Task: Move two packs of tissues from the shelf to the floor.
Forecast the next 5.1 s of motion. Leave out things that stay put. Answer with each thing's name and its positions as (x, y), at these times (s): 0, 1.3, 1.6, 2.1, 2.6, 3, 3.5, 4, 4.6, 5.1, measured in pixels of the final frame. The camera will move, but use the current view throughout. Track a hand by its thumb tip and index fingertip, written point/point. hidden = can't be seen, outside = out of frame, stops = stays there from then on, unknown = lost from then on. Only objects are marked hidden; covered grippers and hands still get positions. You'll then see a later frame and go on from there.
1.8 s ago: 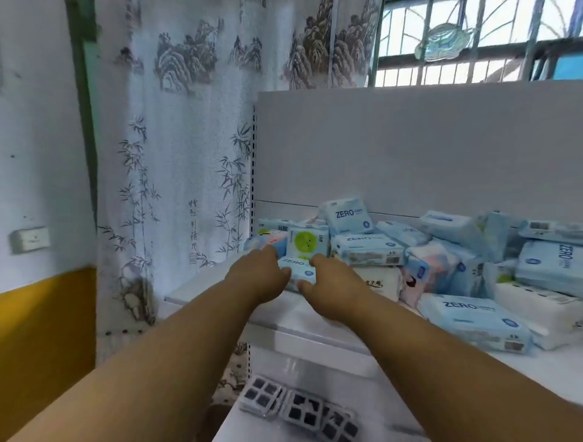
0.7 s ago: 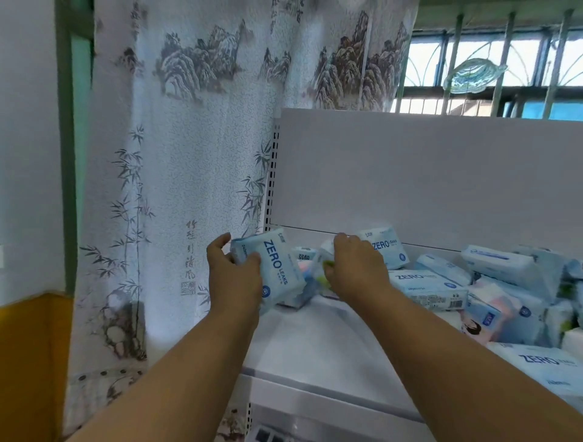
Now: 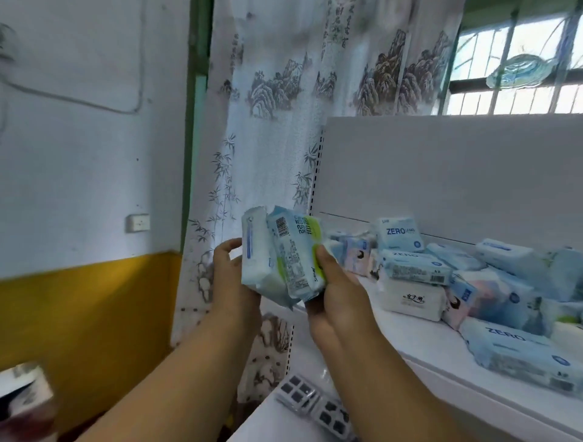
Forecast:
light blue tissue pack with green circles and ZERO print: (260, 255) hidden hidden outside outside outside hidden hidden hidden hidden
light blue tissue pack with green circles: (298, 255) outside outside outside outside outside hidden hidden hidden hidden
right hand: (311, 250)/(307, 253) outside outside outside outside outside outside outside (360, 383)/(377, 329) (402, 270)/(433, 252)

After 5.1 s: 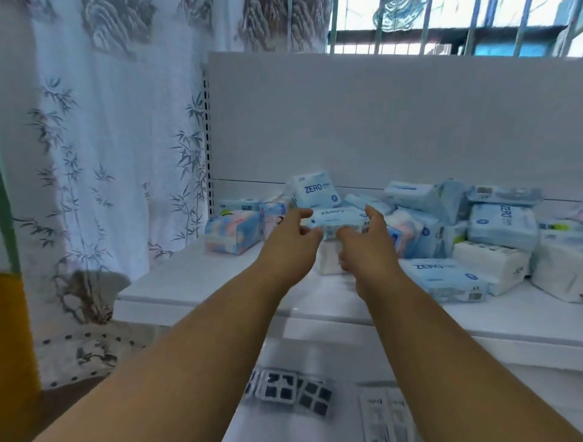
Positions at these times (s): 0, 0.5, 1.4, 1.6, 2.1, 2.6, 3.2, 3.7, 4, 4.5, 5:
light blue ZERO tissue pack: (337, 221) (349, 198) (395, 277) (380, 313) outside hidden hidden outside outside outside hidden
light blue tissue pack with green circles and ZERO print: (442, 279) (442, 279) (453, 290) (434, 303) (319, 436) hidden hidden outside outside outside outside
left hand: (318, 223)/(314, 209) (332, 208)/(319, 216) (431, 291)/(385, 273) (422, 335)/(371, 314) unknown
right hand: (341, 227)/(364, 202) (349, 232)/(349, 224) (452, 316)/(459, 286) (441, 315)/(444, 284) (351, 367)/(325, 394) unknown

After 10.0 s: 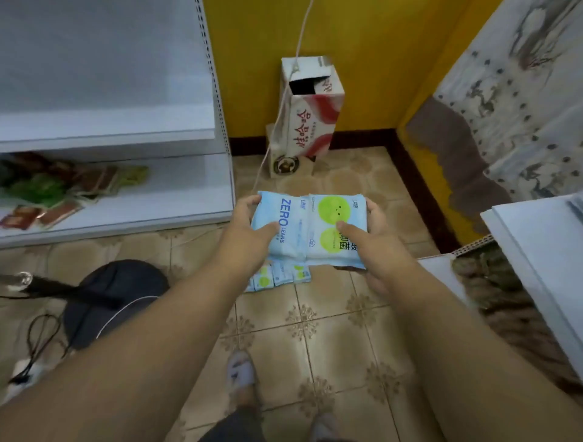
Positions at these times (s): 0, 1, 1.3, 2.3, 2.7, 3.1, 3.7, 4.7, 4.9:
light blue ZERO tissue pack: (282, 226) (243, 308) stops
light blue tissue pack with green circles: (339, 231) (264, 305) stops
left hand: (276, 217)/(264, 195) (241, 307)/(233, 303) (244, 311)/(233, 302) (448, 145)/(483, 103) unknown
right hand: (338, 225)/(348, 201) (266, 303)/(272, 301) (267, 301)/(275, 299) (512, 158)/(569, 96) unknown

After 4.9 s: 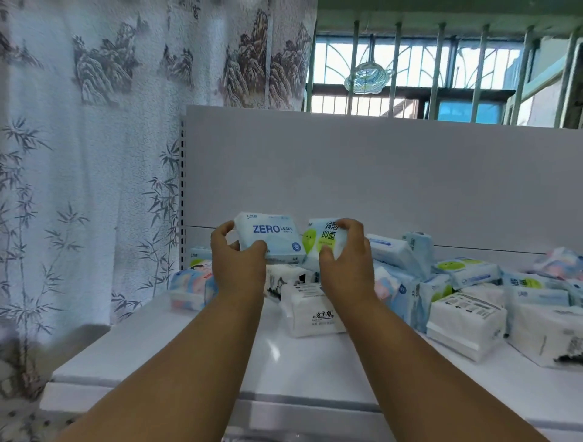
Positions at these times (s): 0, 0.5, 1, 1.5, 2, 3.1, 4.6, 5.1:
light blue ZERO tissue pack: (270, 237) (148, 303) hidden hidden hidden hidden hidden hidden
light blue tissue pack with green circles and ZERO print: (324, 242) (239, 285) hidden hidden hidden hidden hidden hidden
left hand: (261, 245)/(235, 223) (146, 291)/(105, 280) unknown
right hand: (327, 245)/(337, 220) (232, 282)/(263, 262) unknown

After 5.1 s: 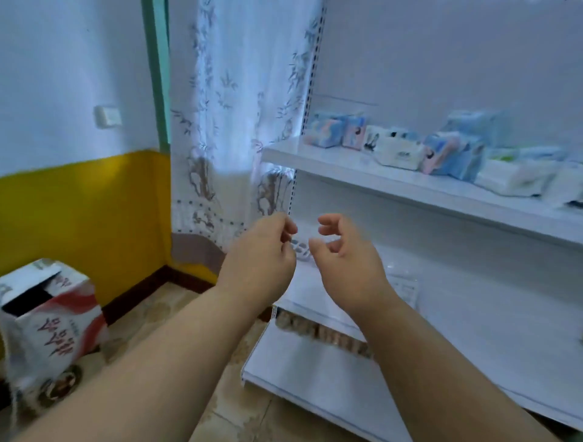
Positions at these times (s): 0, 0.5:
left hand: (287, 238)/(295, 230) (498, 217)/(518, 208)
right hand: (311, 235)/(315, 219) (537, 219)/(545, 202)

